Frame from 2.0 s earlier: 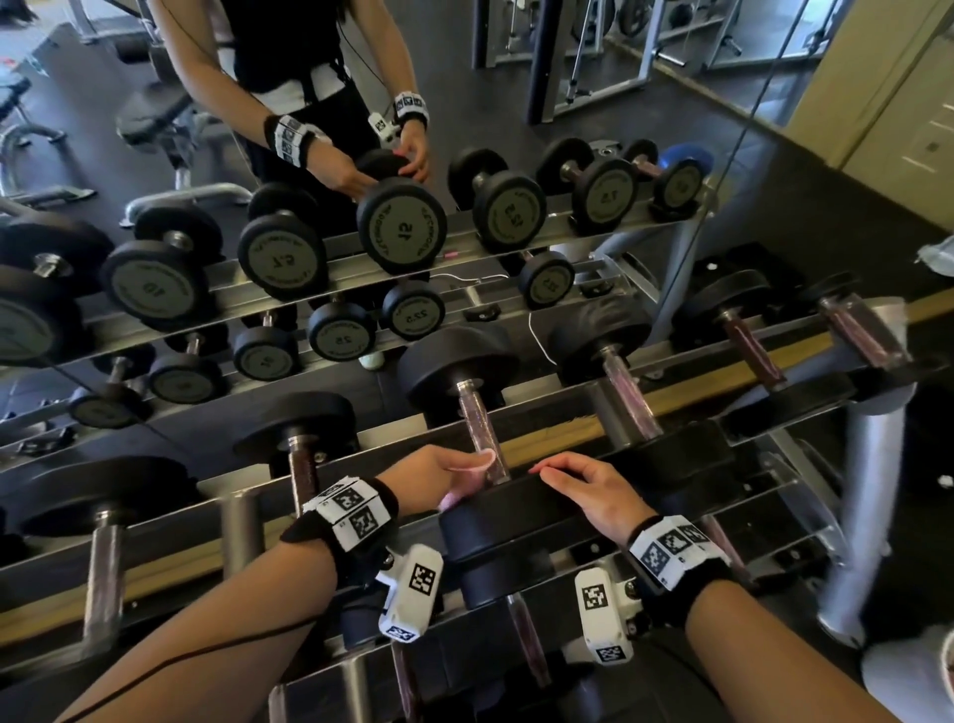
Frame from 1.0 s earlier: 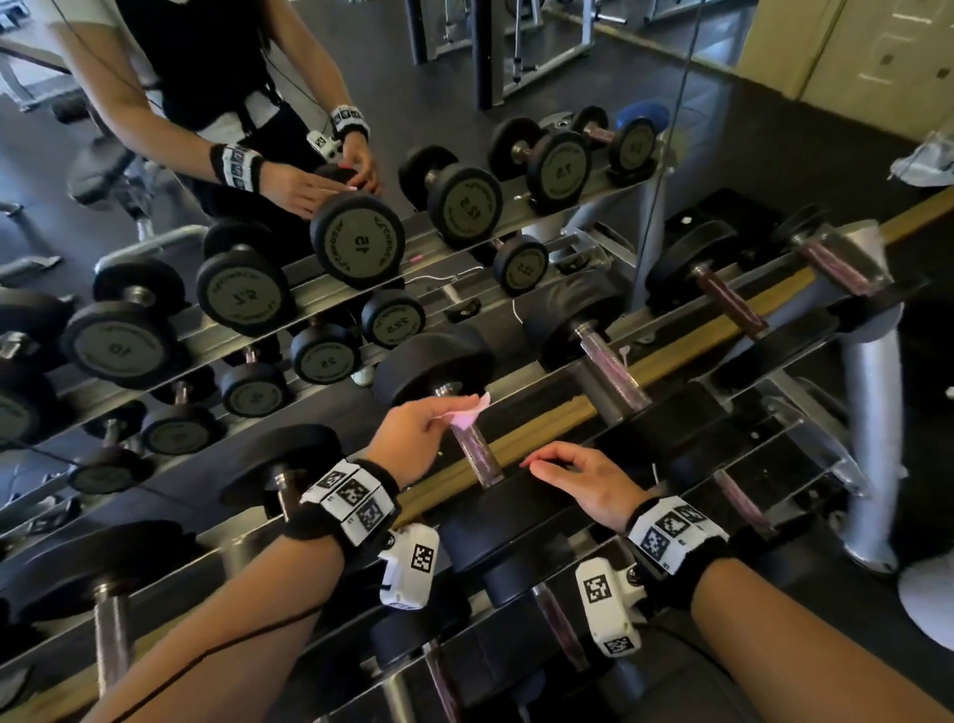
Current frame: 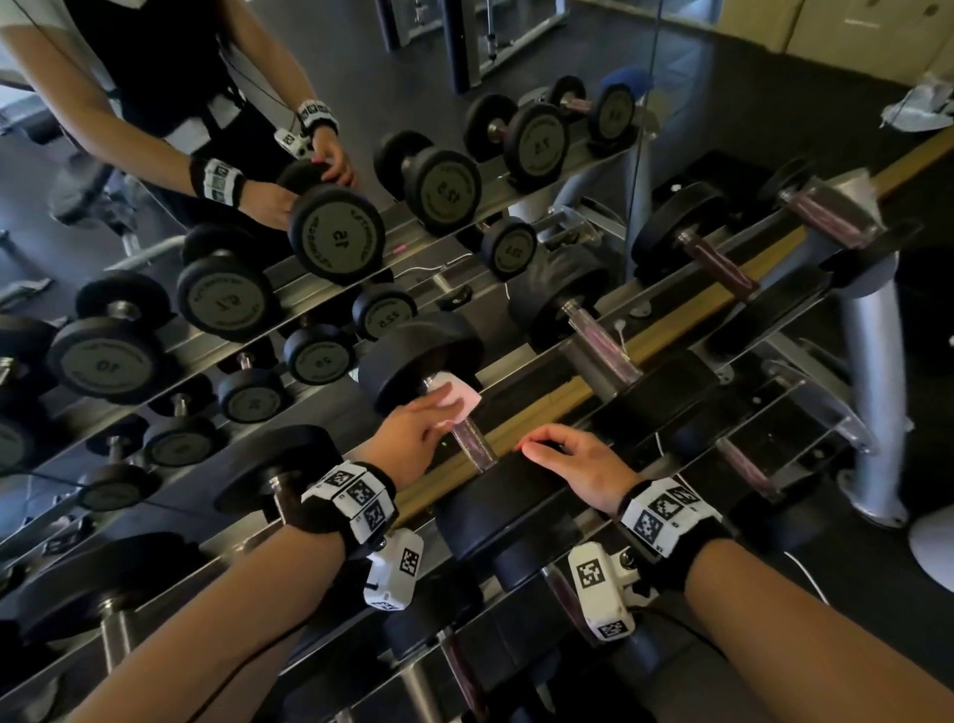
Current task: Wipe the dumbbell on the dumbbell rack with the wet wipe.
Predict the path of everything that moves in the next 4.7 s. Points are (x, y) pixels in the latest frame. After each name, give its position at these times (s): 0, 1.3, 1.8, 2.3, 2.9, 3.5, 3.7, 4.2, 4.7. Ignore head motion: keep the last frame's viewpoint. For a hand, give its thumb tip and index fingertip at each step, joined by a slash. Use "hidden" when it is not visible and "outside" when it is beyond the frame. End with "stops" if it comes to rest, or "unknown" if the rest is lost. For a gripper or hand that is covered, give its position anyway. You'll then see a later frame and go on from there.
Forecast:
pink-stained wet wipe: (455, 397) (461, 433) (450, 472) (431, 424) (455, 441) (443, 426) (458, 450) (451, 442) (427, 421)
left hand: (446, 426)/(462, 404) (460, 459)/(479, 447) (433, 463)/(447, 474) (414, 416)/(431, 399) (451, 439)/(466, 420) (453, 418)/(466, 451) (463, 449)/(480, 481) (458, 431)/(467, 432) (427, 411)/(435, 400)

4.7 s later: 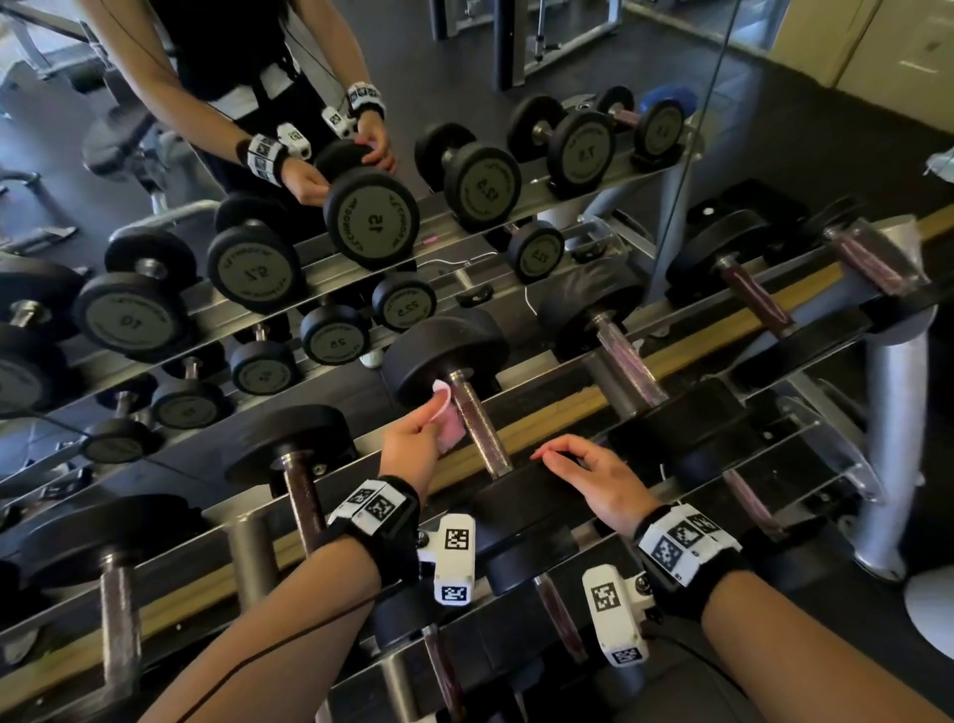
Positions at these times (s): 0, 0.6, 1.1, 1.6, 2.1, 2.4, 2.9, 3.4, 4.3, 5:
pink-stained wet wipe: (447, 417) (479, 460) (466, 452) (515, 427) (503, 400) (499, 415) (494, 404) (519, 420) (501, 414) (505, 425)
left hand: (448, 407)/(457, 397) (490, 464)/(502, 467) (442, 462)/(456, 415) (481, 427)/(460, 406) (491, 483)/(472, 462) (488, 486)/(483, 477) stops
right hand: (546, 457)/(536, 458) (545, 454)/(534, 459) (494, 458)/(487, 408) (521, 406)/(528, 397) (499, 383)/(492, 385) (498, 417)/(471, 405) (495, 404)/(469, 396) (509, 416)/(493, 422) (506, 415)/(476, 395) (527, 434)/(478, 412)

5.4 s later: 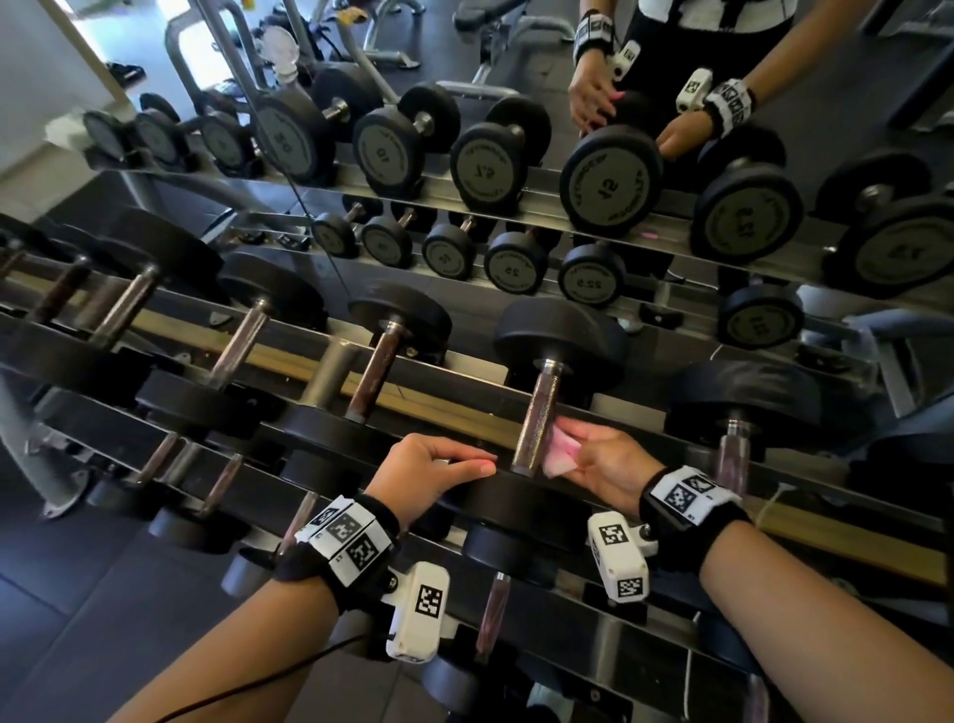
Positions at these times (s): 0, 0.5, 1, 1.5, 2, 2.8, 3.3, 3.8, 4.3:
pink-stained wet wipe: (560, 452) (579, 433) (623, 445) (623, 458) (649, 455) (637, 465) (679, 455) (755, 420) (679, 425)
left hand: (491, 468)/(494, 457) (498, 468)/(498, 420) (597, 448)/(600, 435) (605, 419)/(602, 431) (656, 473)/(647, 413) (658, 415)/(619, 438) (625, 410)/(618, 397) (711, 405)/(708, 355) (664, 420)/(665, 362)
right hand: (571, 470)/(542, 429) (602, 461)/(582, 404) (626, 465)/(636, 394) (619, 491)/(654, 416) (674, 447)/(684, 435) (639, 481)/(665, 486) (766, 458)/(760, 448) (864, 347)/(866, 313) (732, 458)/(741, 407)

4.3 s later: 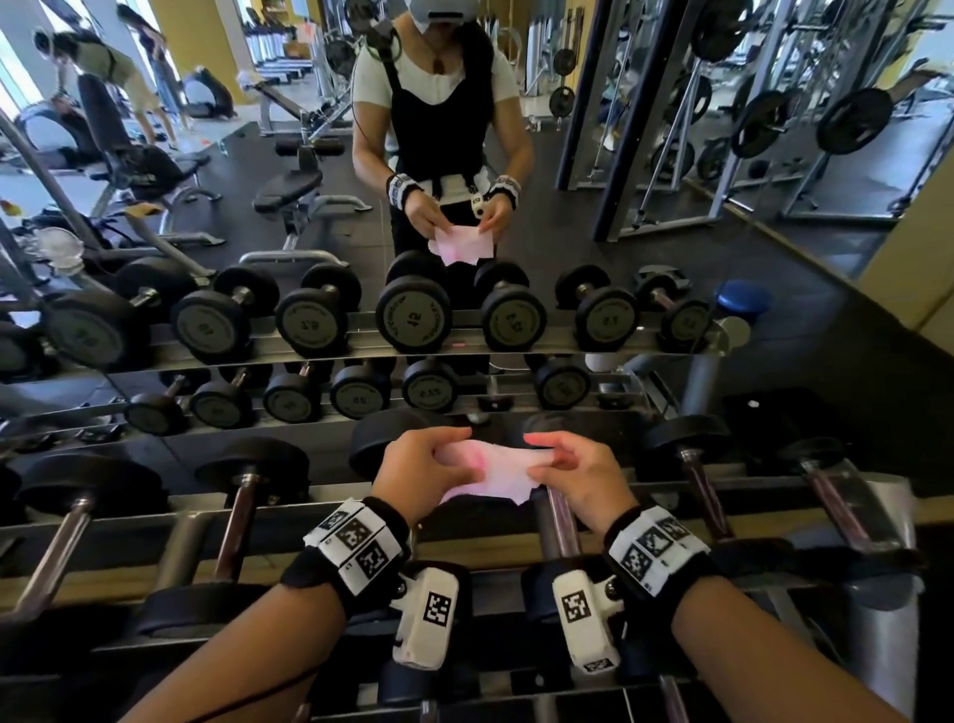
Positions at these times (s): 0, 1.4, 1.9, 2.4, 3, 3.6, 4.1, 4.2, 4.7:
pink-stained wet wipe: (493, 470) (499, 494) (540, 511) (609, 500) (577, 502) (577, 491) (594, 502) (586, 512) (599, 508)
left hand: (480, 469)/(471, 430) (505, 509)/(499, 480) (536, 519)/(518, 495) (560, 552)/(551, 528) (572, 578)/(559, 555) stops
right hand: (532, 480)/(526, 444) (507, 465)/(500, 468) (549, 499)/(551, 487) (617, 493)/(602, 487) (577, 503)/(559, 493) (571, 490)/(557, 490) (604, 506)/(582, 493) (588, 514)/(566, 498) (609, 502)/(592, 498)

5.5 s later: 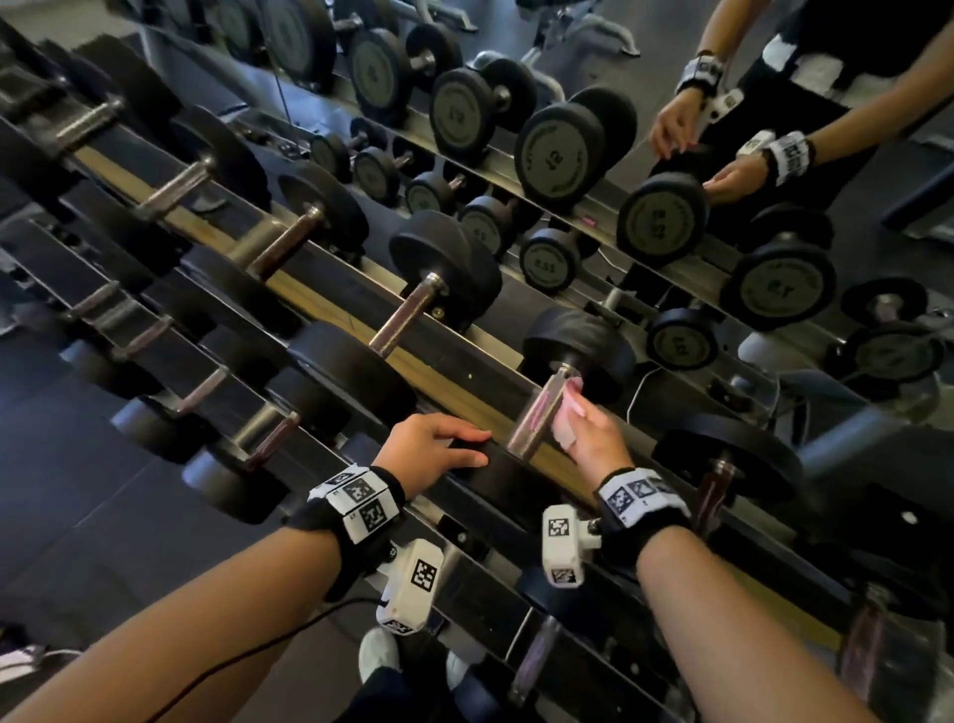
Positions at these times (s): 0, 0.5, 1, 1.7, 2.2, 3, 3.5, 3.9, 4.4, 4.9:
pink-stained wet wipe: (566, 413) (571, 402) (559, 436) (522, 424) (544, 390) (531, 440) (511, 388) (534, 404) (530, 402) (523, 408)
left hand: (485, 463)/(489, 437) (493, 455)/(490, 426) (496, 462)/(462, 417) (496, 461)/(467, 421) stops
right hand: (564, 404)/(552, 397) (570, 390)/(557, 391) (556, 433)/(537, 438) (562, 450)/(503, 430) (574, 425)/(527, 395) (538, 452)/(513, 444) (550, 404)/(495, 403) (555, 423)/(514, 419) (553, 427)/(515, 416) (546, 434)/(511, 417)

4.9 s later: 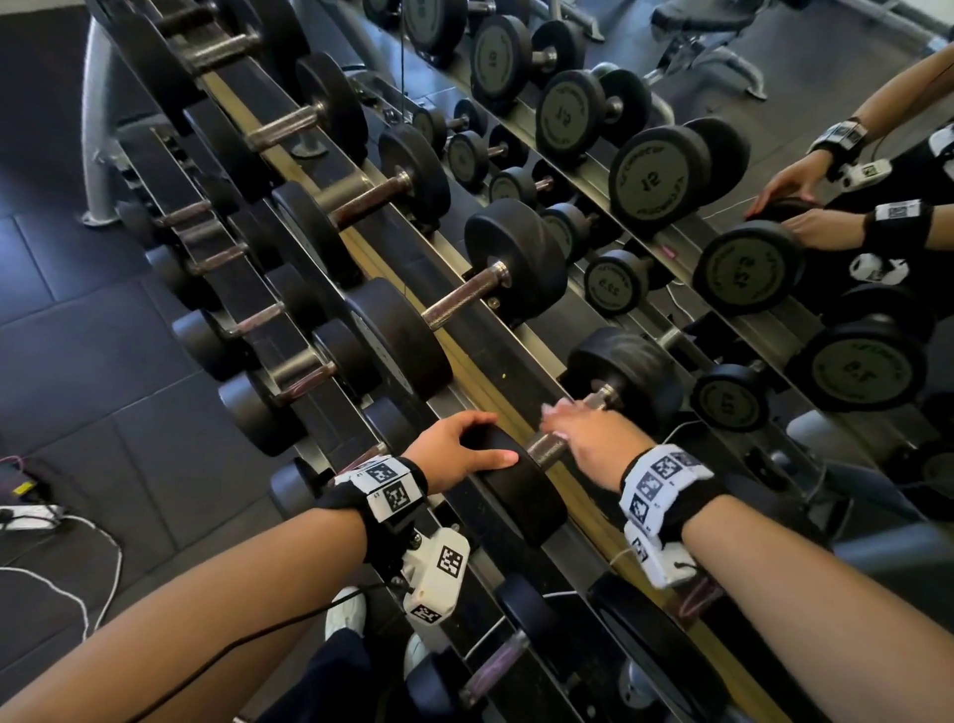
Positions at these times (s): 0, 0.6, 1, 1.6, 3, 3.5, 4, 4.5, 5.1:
pink-stained wet wipe: (555, 417) (571, 408) (571, 396) (579, 465) (590, 441) (600, 448) (595, 463) (565, 471) (566, 474)
right hand: (571, 450)/(539, 423) (575, 437)/(548, 417) (580, 416)/(551, 396) (570, 448)/(552, 449) (589, 444)/(596, 409) (597, 451)/(602, 418) (590, 464)/(585, 446) (562, 465)/(550, 458) (554, 474)/(550, 454)

